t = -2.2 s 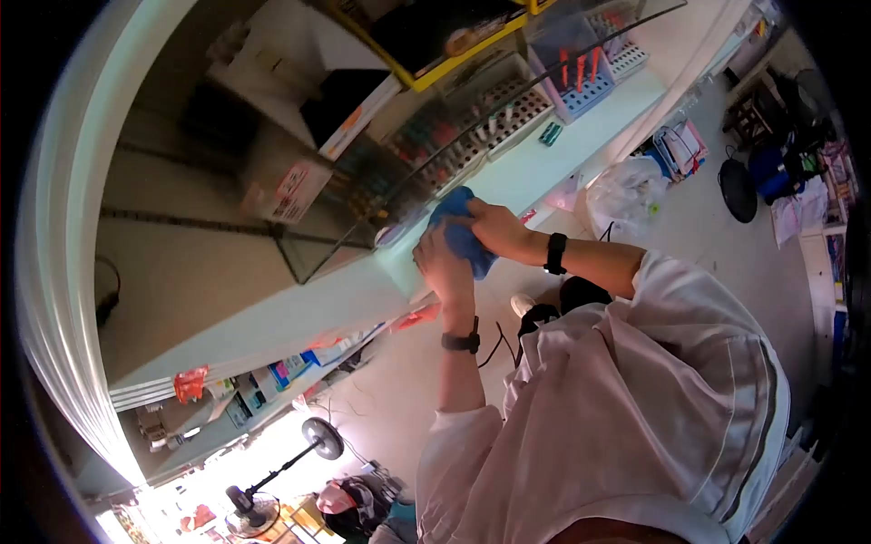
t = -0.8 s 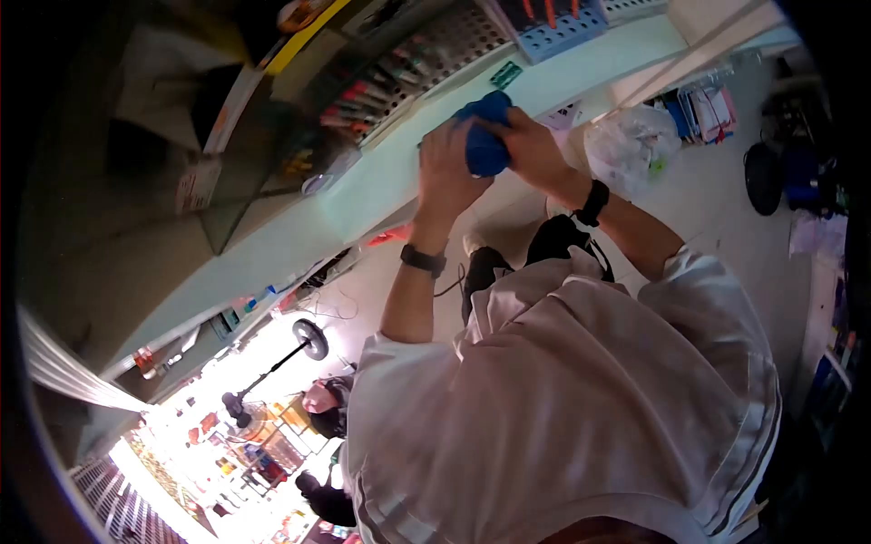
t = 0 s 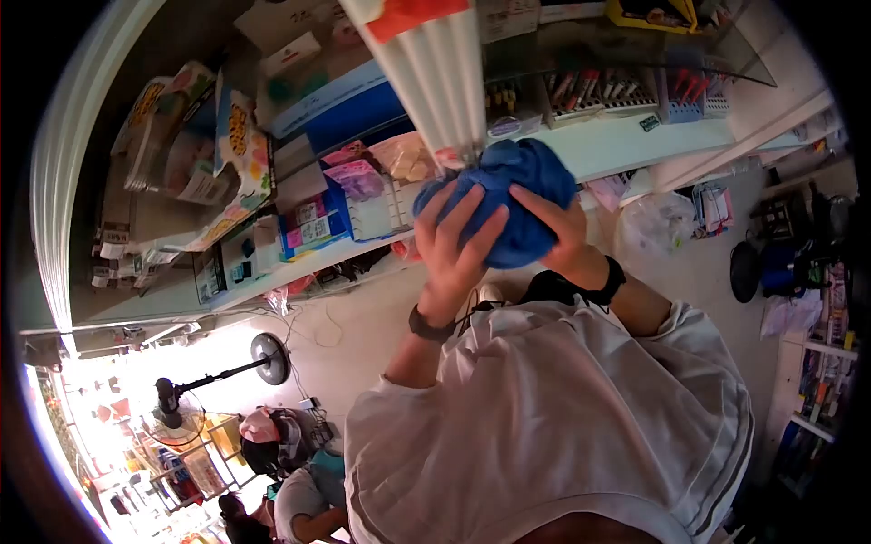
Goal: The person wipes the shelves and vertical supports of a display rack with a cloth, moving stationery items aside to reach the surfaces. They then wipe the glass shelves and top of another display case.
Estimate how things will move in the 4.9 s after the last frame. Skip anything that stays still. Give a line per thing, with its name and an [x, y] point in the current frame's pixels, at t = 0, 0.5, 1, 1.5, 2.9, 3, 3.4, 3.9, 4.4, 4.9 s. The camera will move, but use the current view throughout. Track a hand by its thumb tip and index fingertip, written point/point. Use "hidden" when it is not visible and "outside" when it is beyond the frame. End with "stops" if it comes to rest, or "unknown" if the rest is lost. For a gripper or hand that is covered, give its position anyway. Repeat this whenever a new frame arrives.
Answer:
blue cleaning cloth: [514, 199] [480, 180] [478, 150] [500, 211] [345, 269] [312, 277] [324, 274] [330, 272] [275, 295] [229, 310]
left hand: [491, 225]/[507, 210] [462, 196]/[458, 166] [479, 173]/[455, 131] [493, 229]/[488, 201] [336, 283]/[333, 264] [310, 289]/[298, 270] [323, 286]/[308, 263] [324, 287]/[313, 262] [271, 310]/[262, 287] [230, 321]/[218, 305]
right hand: [507, 224]/[506, 189] [471, 184]/[470, 156] [472, 163]/[470, 126] [498, 222]/[494, 194] [352, 273]/[349, 260] [320, 281]/[309, 267] [335, 282]/[322, 263] [347, 285]/[330, 263] [285, 304]/[275, 285] [241, 315]/[232, 306]

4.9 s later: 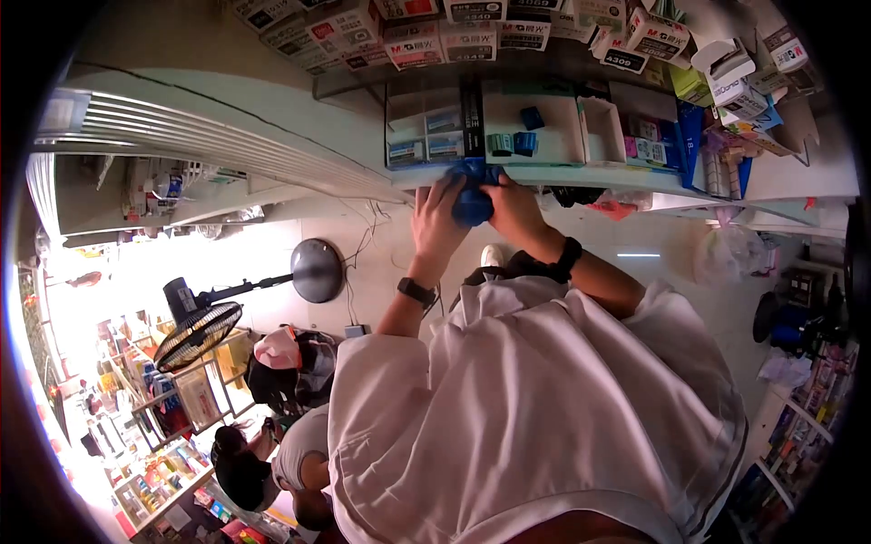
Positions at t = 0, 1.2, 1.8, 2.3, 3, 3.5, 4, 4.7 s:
blue cleaning cloth: [472, 192] [303, 211] [260, 193] [305, 201] [283, 194] [319, 199] [353, 236] [279, 194]
left hand: [467, 210]/[464, 178] [304, 222]/[274, 195] [266, 206]/[222, 178] [300, 208]/[272, 182] [282, 206]/[247, 178] [319, 206]/[292, 180] [347, 253]/[331, 221] [273, 201]/[267, 181]
right hand: [488, 206]/[475, 187] [324, 229]/[292, 193] [284, 198]/[259, 167] [323, 207]/[304, 175] [299, 198]/[271, 174] [325, 207]/[304, 178] [362, 242]/[350, 219] [291, 202]/[279, 181]

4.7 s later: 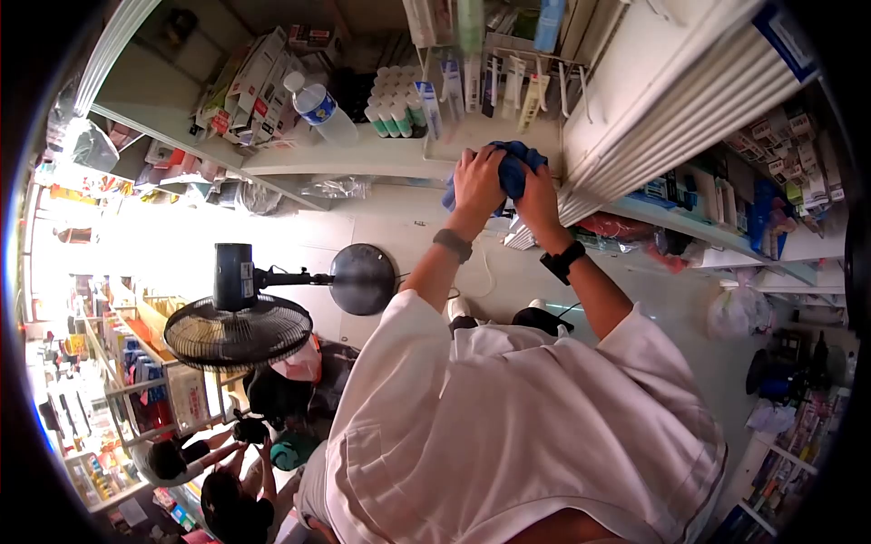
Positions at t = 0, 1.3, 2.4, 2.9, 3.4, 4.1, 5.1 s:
blue cleaning cloth: [510, 171] [499, 163] [502, 182] [350, 166] [381, 165] [399, 164] [411, 240]
left hand: [499, 176]/[505, 152] [494, 175]/[492, 149] [494, 190]/[499, 170] [348, 175]/[347, 158] [375, 175]/[374, 156] [391, 173]/[388, 152] [404, 243]/[402, 228]
right hand: [516, 186]/[516, 158] [501, 188]/[507, 164] [511, 210]/[499, 167] [359, 181]/[347, 161] [387, 182]/[380, 169] [404, 180]/[402, 174] [422, 250]/[407, 231]

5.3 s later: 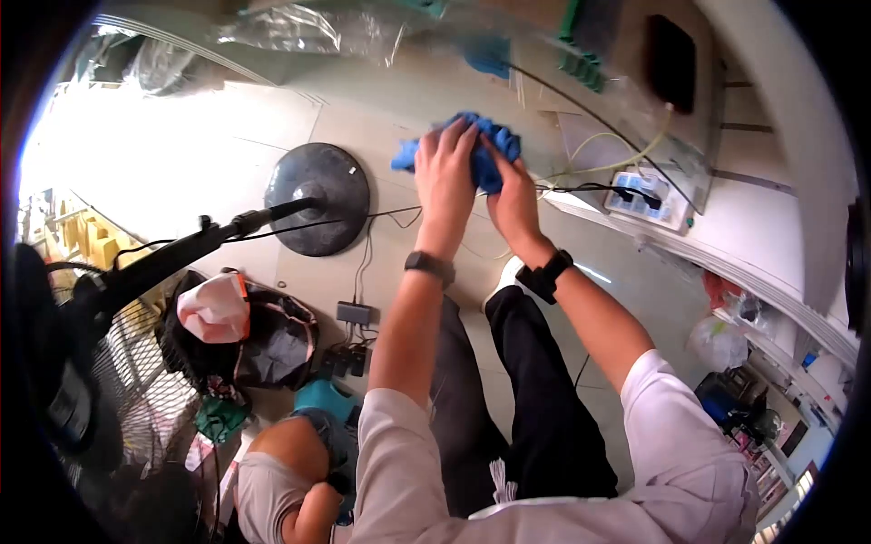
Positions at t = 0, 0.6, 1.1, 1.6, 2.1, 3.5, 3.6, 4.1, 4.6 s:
blue cleaning cloth: [476, 151] [420, 103] [446, 124] [403, 95] [467, 121] [426, 106] [431, 114] [453, 107] [465, 119]
left hand: [467, 155]/[474, 126] [423, 107]/[430, 92] [451, 134]/[463, 126] [399, 96]/[404, 88] [468, 127]/[471, 110] [417, 113]/[427, 93] [428, 120]/[434, 104] [448, 114]/[451, 93] [460, 128]/[465, 105]
right hand: [496, 180]/[485, 136] [446, 123]/[443, 118] [478, 161]/[473, 155] [428, 112]/[424, 110] [500, 139]/[487, 122] [451, 122]/[445, 118] [460, 136]/[455, 131] [475, 123]/[472, 120] [492, 141]/[484, 136]

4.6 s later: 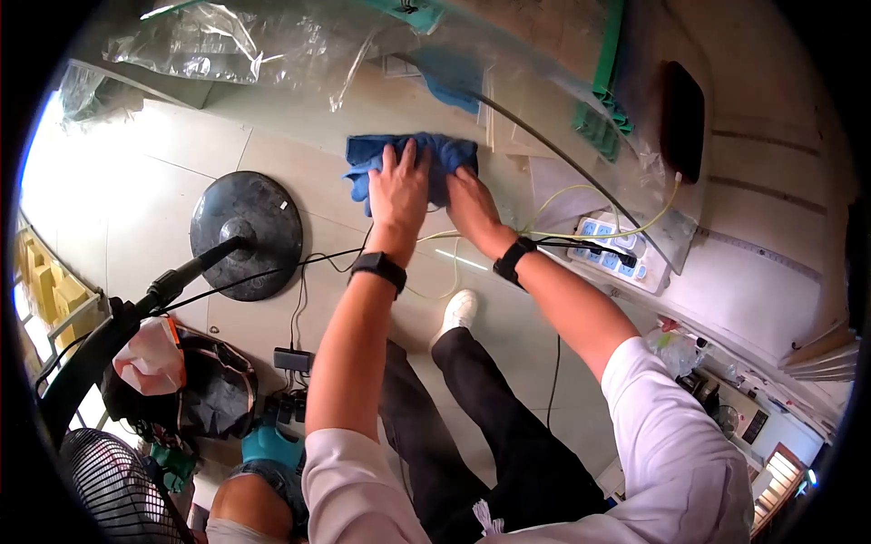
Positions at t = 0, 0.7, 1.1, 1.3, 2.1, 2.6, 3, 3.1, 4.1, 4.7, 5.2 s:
blue cleaning cloth: [422, 163] [415, 151] [432, 216] [441, 308] hidden hidden hidden hidden hidden hidden hidden
left hand: [416, 176]/[424, 147] [404, 162]/[416, 135] [425, 230]/[432, 204] [426, 318]/[434, 282] unknown
right hand: [452, 190]/[442, 183] [438, 175]/[431, 160] [454, 236]/[446, 231] [460, 326]/[445, 286] unknown

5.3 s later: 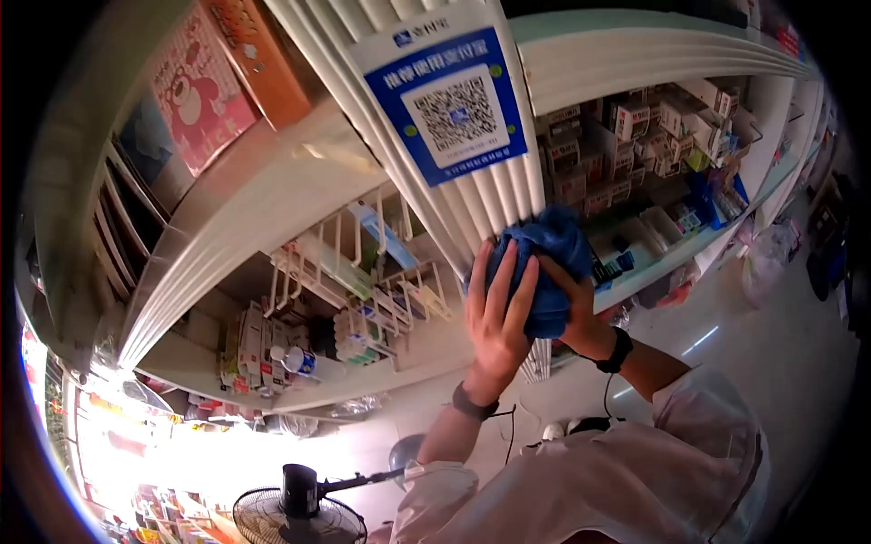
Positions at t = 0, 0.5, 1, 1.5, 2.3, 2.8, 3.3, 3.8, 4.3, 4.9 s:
blue cleaning cloth: [544, 273] [551, 279] [681, 39] [764, 58] [773, 68] [679, 50] [686, 47] [775, 61] hidden [796, 65]
left hand: [528, 291]/[532, 258] [540, 298]/[536, 269] [676, 73]/outside [761, 75]/[767, 40] [768, 82]/[777, 56] [676, 80]/[680, 16] [689, 77]/[687, 17] [777, 71]/[778, 45] unknown
right hand: [523, 301]/[526, 258] [538, 302]/[533, 269] [660, 89]/[670, 5] [754, 71]/[757, 36] [764, 80]/[769, 48] [673, 89]/[670, 12] [682, 89]/[678, 17] [769, 76]/[769, 45] unknown

